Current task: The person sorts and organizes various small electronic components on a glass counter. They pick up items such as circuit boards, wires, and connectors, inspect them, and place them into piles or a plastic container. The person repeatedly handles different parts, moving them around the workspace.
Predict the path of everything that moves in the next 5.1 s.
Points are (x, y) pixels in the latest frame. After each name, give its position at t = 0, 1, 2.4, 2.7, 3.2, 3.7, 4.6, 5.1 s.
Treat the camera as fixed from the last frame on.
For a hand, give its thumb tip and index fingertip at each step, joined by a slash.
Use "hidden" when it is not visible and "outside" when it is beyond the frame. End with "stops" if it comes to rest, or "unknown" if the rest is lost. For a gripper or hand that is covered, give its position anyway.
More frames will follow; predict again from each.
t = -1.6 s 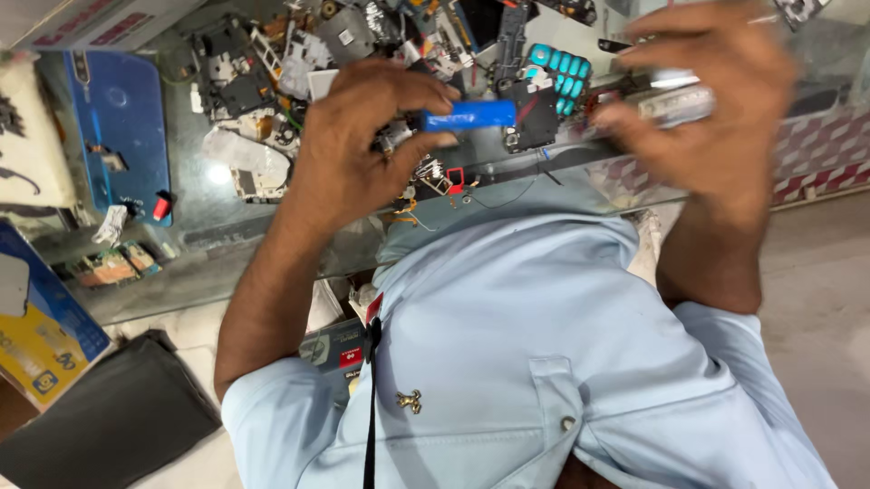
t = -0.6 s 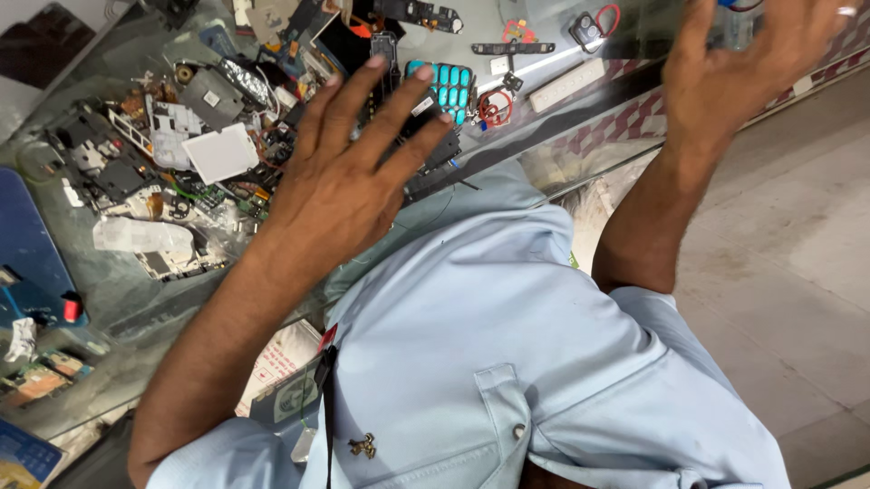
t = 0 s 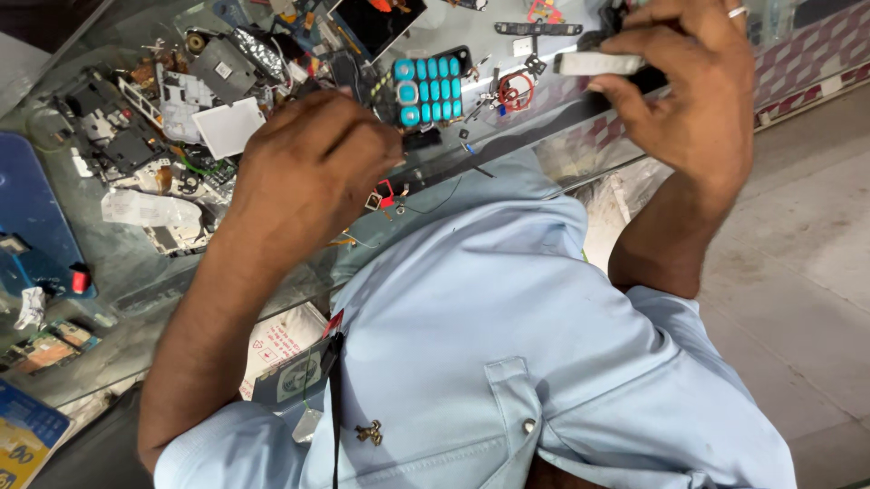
white battery pack with red lead: (598, 62) hidden (561, 62) stops
teal phone keypad: (428, 90) (420, 89) (218, 111) (146, 135) (98, 155) outside (57, 214) (57, 214)
black phone board cover: hidden hidden (320, 133) (328, 137) (451, 22) (547, 12) stops
coiled red wire component: (515, 91) (590, 60) hidden (489, 89) stops
left hand: (389, 157)/(385, 143) (435, 131)/(450, 76) (226, 118)/(218, 93) (154, 112)/(123, 97) (157, 105)/(137, 107) (18, 186)/outside unknown
right hand: (603, 95)/(619, 46) (568, 75)/(593, 44) (381, 174)/(330, 97) (385, 154)/(337, 99) (498, 66)/outside (359, 161)/(300, 119) (430, 20)/(437, 4) (201, 43)/(148, 56)

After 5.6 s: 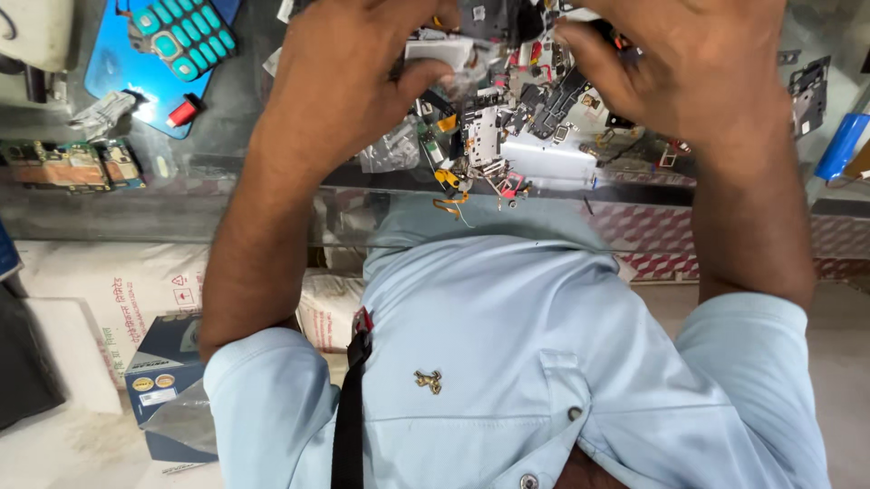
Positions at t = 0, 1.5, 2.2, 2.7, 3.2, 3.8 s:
narrow black speaker module: (557, 103) (557, 103) (573, 111) (583, 116) (606, 104) (611, 114)
left hand: (439, 77)/(436, 29) (471, 69)/(470, 31) (480, 47)/(504, 33) unknown
right hand: (591, 47)/(592, 19) (596, 84)/(590, 87) (565, 89)/(574, 79) (603, 78)/(611, 65) (591, 109)/(598, 75) (754, 64)/(737, 79)

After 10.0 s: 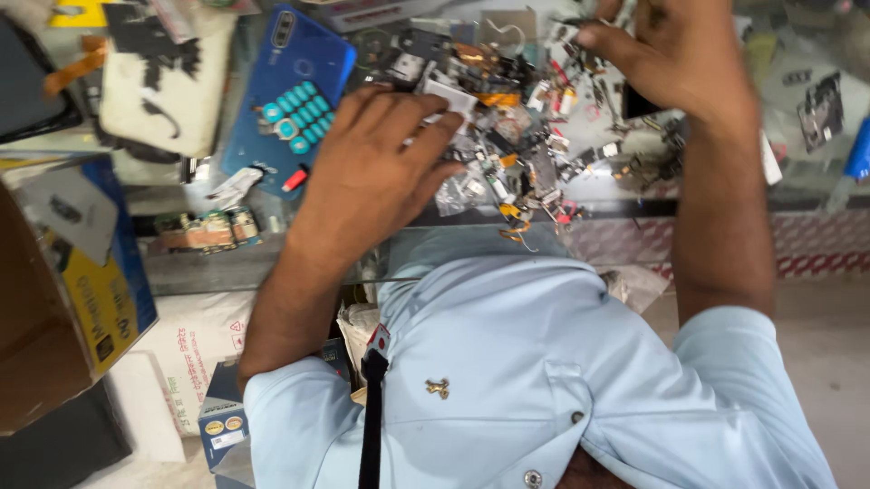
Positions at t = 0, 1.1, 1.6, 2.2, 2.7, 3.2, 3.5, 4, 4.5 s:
small white-backed LCD screen: (450, 98) (462, 124) (462, 124) (534, 99) (626, 80) (615, 99) (613, 100) hidden hidden
black plastic phone bracket: hidden hidden hidden (425, 127) (425, 127) (425, 127) (473, 111) (535, 91) (516, 85)
silver phone midframe: hidden hidden (399, 181) (399, 181) (399, 181) (399, 181) (399, 181) (405, 119) (429, 105)
white label strip: hidden hidden (400, 155) (400, 155) (400, 155) (400, 155) (400, 155) (387, 185) (391, 179)
left hand: (454, 171)/(454, 122) (414, 97)/(425, 68) (386, 82)/(384, 18) (392, 126)/(378, 78) (379, 113)/(385, 99) (352, 113)/(350, 100) (359, 119)/(374, 95) (404, 169)/(382, 94) (409, 176)/(385, 132)
right hand: (598, 36)/(615, 13) outside outside (562, 115)/(567, 61) (620, 100)/(637, 82) (602, 87)/(641, 63) (462, 133)/(449, 88) (595, 76)/(600, 66) (574, 69)/(599, 67)

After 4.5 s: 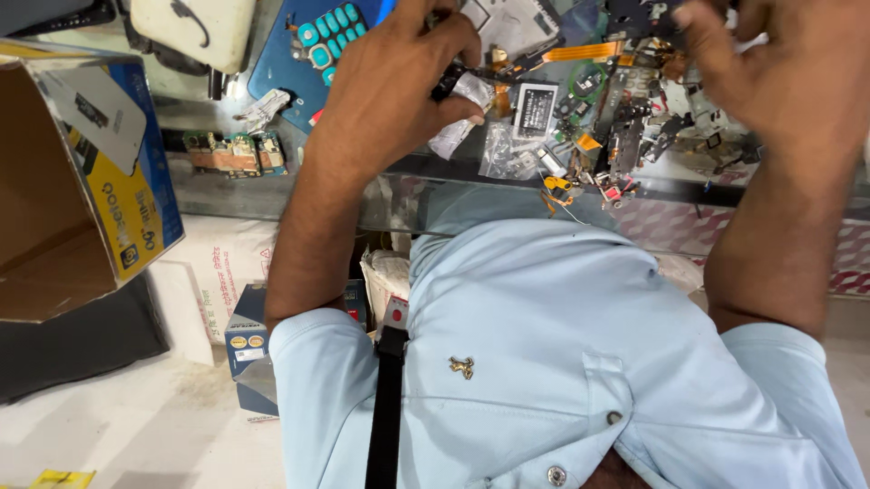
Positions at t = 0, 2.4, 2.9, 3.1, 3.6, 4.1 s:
copper and green circuit board: (235, 153) (235, 153) (235, 153) (235, 153) (251, 174) (244, 172)
white label strip: (461, 115) (472, 151) stops
left hand: (477, 118)/(464, 60) (330, 5)/(294, 39) (313, 84)/(268, 73) (285, 130)/(237, 117) (295, 145)/(197, 124) (280, 150)/(224, 141)
right hand: (692, 18)/(724, 19) outside outside outside outside outside

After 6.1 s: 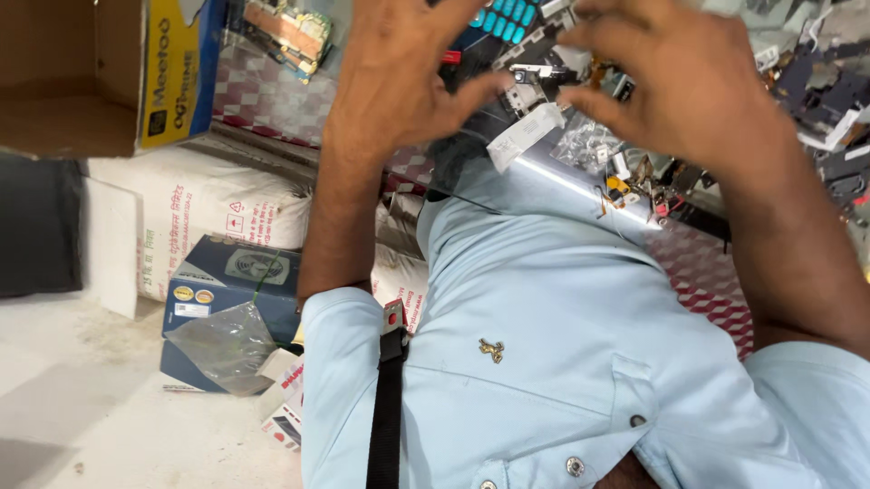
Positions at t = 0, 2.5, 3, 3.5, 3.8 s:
right hand: (569, 92)/(579, 29) (641, 187)/(646, 162) (668, 154)/(689, 139) (680, 122)/(705, 127) (702, 108)/(705, 117)

